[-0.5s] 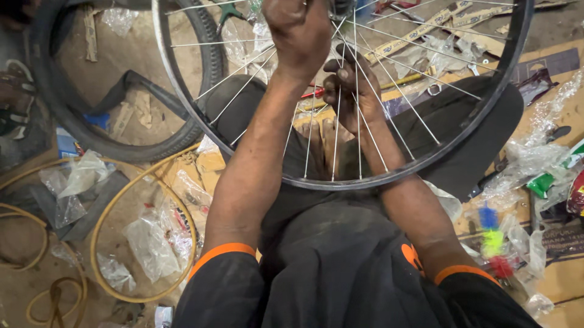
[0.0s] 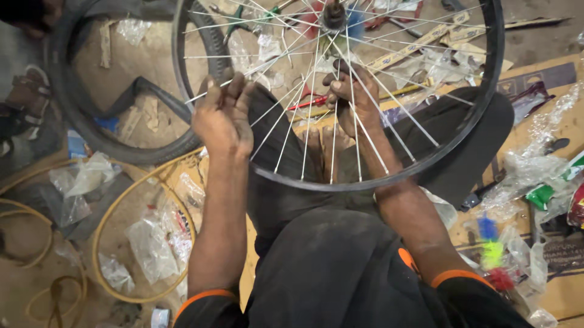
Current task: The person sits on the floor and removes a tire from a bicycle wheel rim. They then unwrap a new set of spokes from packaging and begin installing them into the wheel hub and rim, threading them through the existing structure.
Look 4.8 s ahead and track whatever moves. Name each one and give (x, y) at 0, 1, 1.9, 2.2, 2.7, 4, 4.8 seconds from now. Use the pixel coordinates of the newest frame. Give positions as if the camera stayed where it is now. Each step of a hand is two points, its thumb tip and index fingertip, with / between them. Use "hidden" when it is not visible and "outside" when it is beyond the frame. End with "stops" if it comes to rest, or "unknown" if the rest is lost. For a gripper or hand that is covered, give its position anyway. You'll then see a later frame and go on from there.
black spoked bicycle wheel: (335, 32) (364, 25) (340, 65) (349, 66) (348, 65) (338, 60) (337, 63)
left hand: (217, 79)/(219, 72) (333, 64)/(324, 56) (307, 86)/(309, 69) (318, 90)/(318, 68) (322, 86)/(304, 73) (308, 88)/(290, 72) (313, 90)/(295, 72)
right hand: (337, 85)/(338, 65) (345, 92)/(351, 66) (444, 146)/(446, 145) (448, 140)/(449, 141) (466, 93)/(468, 85) (367, 79)/(367, 72) (352, 77)/(354, 79)

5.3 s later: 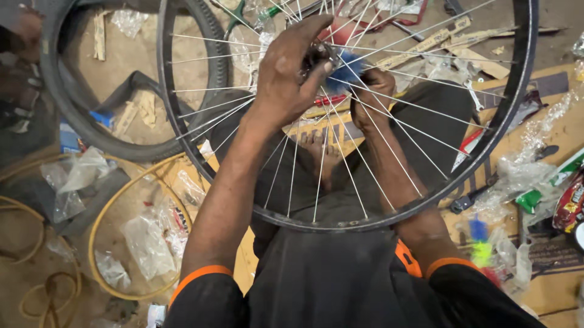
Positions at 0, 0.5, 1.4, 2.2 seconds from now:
black spoked bicycle wheel: (339, 64) (339, 59) (305, 74) (314, 87)
left hand: (330, 62)/(330, 25) (334, 64)/(339, 47) (330, 75)/(332, 65) (297, 62)/(288, 51)
right hand: (347, 75)/(352, 81) (361, 73)/(363, 89) (505, 82)/(516, 73) (335, 64)/(328, 57)

